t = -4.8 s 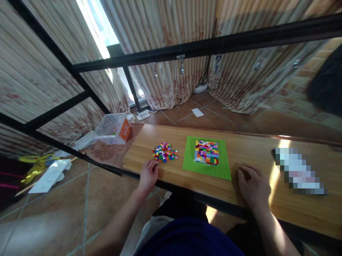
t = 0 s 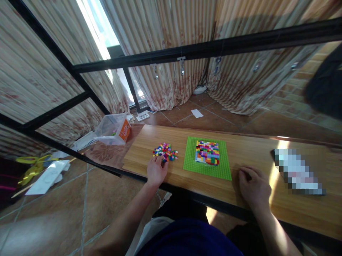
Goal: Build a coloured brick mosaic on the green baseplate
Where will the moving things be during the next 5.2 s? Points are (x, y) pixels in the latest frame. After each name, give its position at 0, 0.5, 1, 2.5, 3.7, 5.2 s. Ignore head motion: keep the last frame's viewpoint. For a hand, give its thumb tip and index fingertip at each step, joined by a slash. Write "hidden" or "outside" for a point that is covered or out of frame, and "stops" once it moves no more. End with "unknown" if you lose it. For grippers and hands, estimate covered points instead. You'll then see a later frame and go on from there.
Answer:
left hand: (166, 162)/(165, 159) (168, 161)/(168, 161) (169, 158)/(170, 160) (196, 153)/(196, 151) (197, 148)/(198, 148) (167, 153)/(170, 151)

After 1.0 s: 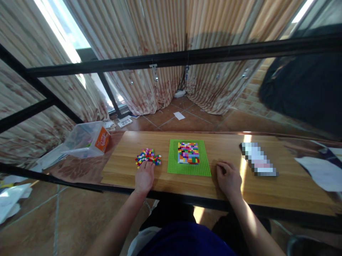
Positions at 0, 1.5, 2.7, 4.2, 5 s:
left hand: (153, 164)/(154, 166) (179, 155)/(178, 154) (179, 150)/(180, 151) (150, 159)/(153, 157) (160, 155)/(162, 157)

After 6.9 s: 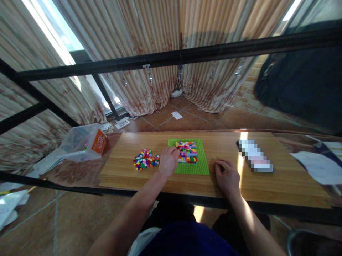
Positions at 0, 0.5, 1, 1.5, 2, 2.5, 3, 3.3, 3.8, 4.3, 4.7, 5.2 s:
left hand: (178, 154)/(179, 154) (178, 154)/(179, 154) (178, 156)/(180, 153) (177, 154)/(179, 156) (177, 153)/(179, 156) (178, 154)/(180, 156) (178, 153)/(179, 155) (177, 156)/(179, 156) (177, 158)/(181, 154) (153, 167)/(157, 162) stops

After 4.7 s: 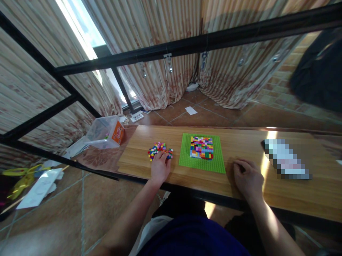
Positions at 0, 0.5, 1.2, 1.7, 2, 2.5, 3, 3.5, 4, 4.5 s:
left hand: (168, 159)/(170, 155) (168, 158)/(170, 156) (180, 164)/(180, 165) (179, 166)/(183, 166) (180, 165)/(184, 164) (181, 164)/(184, 163) (180, 163)/(182, 162) (179, 164)/(181, 163) stops

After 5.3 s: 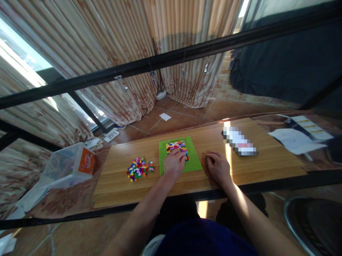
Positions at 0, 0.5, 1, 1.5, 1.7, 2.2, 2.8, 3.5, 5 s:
left hand: (184, 156)/(186, 157) (185, 156)/(186, 157) (185, 155)/(188, 154) (185, 158)/(188, 155) (186, 158)/(187, 155) (182, 165)/(186, 158) (153, 171)/(151, 167) (148, 172)/(151, 169) (150, 172)/(152, 170)

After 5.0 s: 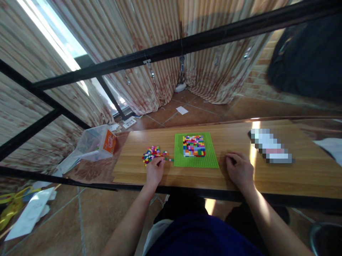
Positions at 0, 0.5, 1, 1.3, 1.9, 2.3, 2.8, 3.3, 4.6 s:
left hand: (163, 160)/(166, 159) (163, 159)/(165, 157) (163, 159)/(166, 155) (167, 162)/(169, 156) (169, 162)/(172, 162) (168, 161)/(170, 157) (162, 152)/(165, 153) (166, 153)/(168, 154) (164, 156)/(165, 152)

